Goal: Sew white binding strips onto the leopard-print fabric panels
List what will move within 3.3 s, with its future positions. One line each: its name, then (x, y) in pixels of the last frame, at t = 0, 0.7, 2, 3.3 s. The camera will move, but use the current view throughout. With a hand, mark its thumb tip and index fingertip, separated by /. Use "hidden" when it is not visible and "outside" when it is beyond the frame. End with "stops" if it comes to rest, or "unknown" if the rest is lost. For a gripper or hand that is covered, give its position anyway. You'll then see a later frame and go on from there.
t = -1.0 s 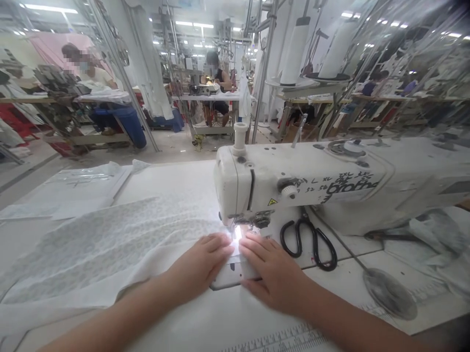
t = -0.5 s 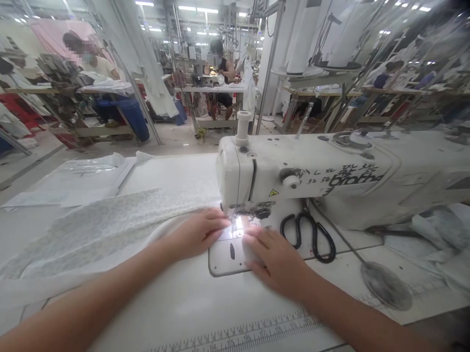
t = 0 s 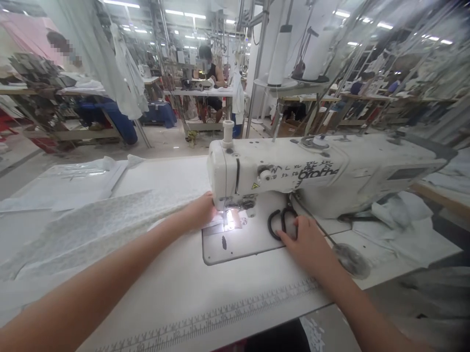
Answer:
black scissors: (285, 218) (328, 325) outside (340, 297)
leopard-print fabric panel with white trim: (103, 225) (76, 258) (44, 348) outside
left hand: (221, 211)/(224, 211) (205, 243)/(199, 250) (213, 341)/(209, 332) outside
right hand: (283, 230)/(293, 228) (309, 319)/(322, 329) outside/(279, 344) outside

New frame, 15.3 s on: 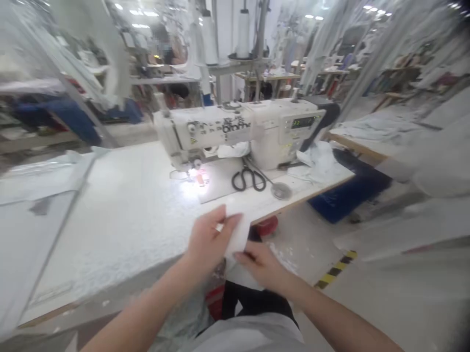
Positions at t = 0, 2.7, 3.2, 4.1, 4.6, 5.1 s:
leopard-print fabric panel: (143, 225) (148, 236) (148, 236) (149, 232) (151, 234) (143, 233)
white binding strip: (236, 235) (194, 228) (194, 228) (199, 231) (198, 233) (194, 226)
left hand: (237, 215)/(240, 215) (186, 198)/(192, 189) (187, 200)/(192, 190) (162, 212)/(157, 198) (159, 207)/(157, 195) (177, 217)/(181, 206)

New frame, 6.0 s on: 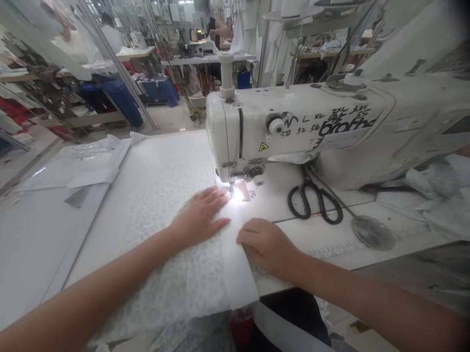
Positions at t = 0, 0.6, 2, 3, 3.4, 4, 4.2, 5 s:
leopard-print fabric panel: (173, 235) (172, 233) (182, 244) (174, 256) (165, 241) (169, 214) (174, 196) (173, 178)
white binding strip: (235, 254) (237, 244) (248, 273) (245, 268) (238, 261) (232, 216) (228, 202) (216, 172)
left hand: (228, 220)/(231, 200) (230, 296)/(246, 259) outside outside (233, 273)/(237, 252) (231, 257)/(240, 238) (226, 245)/(235, 231) (221, 213)/(232, 199)
right hand: (246, 238)/(241, 251) (273, 321)/(255, 315) outside outside (266, 345)/(256, 349) (247, 248)/(244, 257) (246, 229)/(240, 238) (239, 207)/(232, 204)

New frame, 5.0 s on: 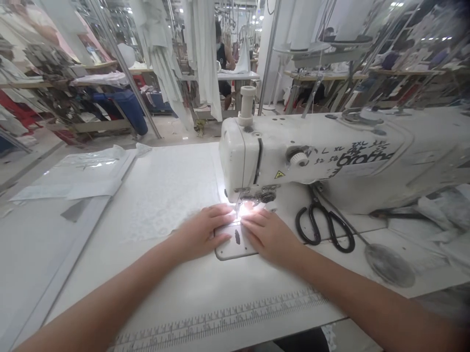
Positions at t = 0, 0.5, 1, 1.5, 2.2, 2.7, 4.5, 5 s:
black scissors: (322, 222) (322, 222) (322, 222) (322, 222) (322, 222) (322, 222) outside outside
leopard-print fabric panel: (180, 196) (183, 197) (156, 282) (165, 281) (170, 280) (168, 275) outside outside
white binding strip: (224, 191) (222, 192) (148, 216) (149, 214) (148, 212) (147, 208) (122, 291) (117, 322)
left hand: (228, 235)/(239, 220) (192, 196)/(191, 190) unknown
right hand: (247, 230)/(239, 225) (257, 224)/(251, 226) (244, 252)/(241, 227) (248, 239)/(244, 215) (255, 239)/(249, 230) (249, 243)/(243, 222) outside outside

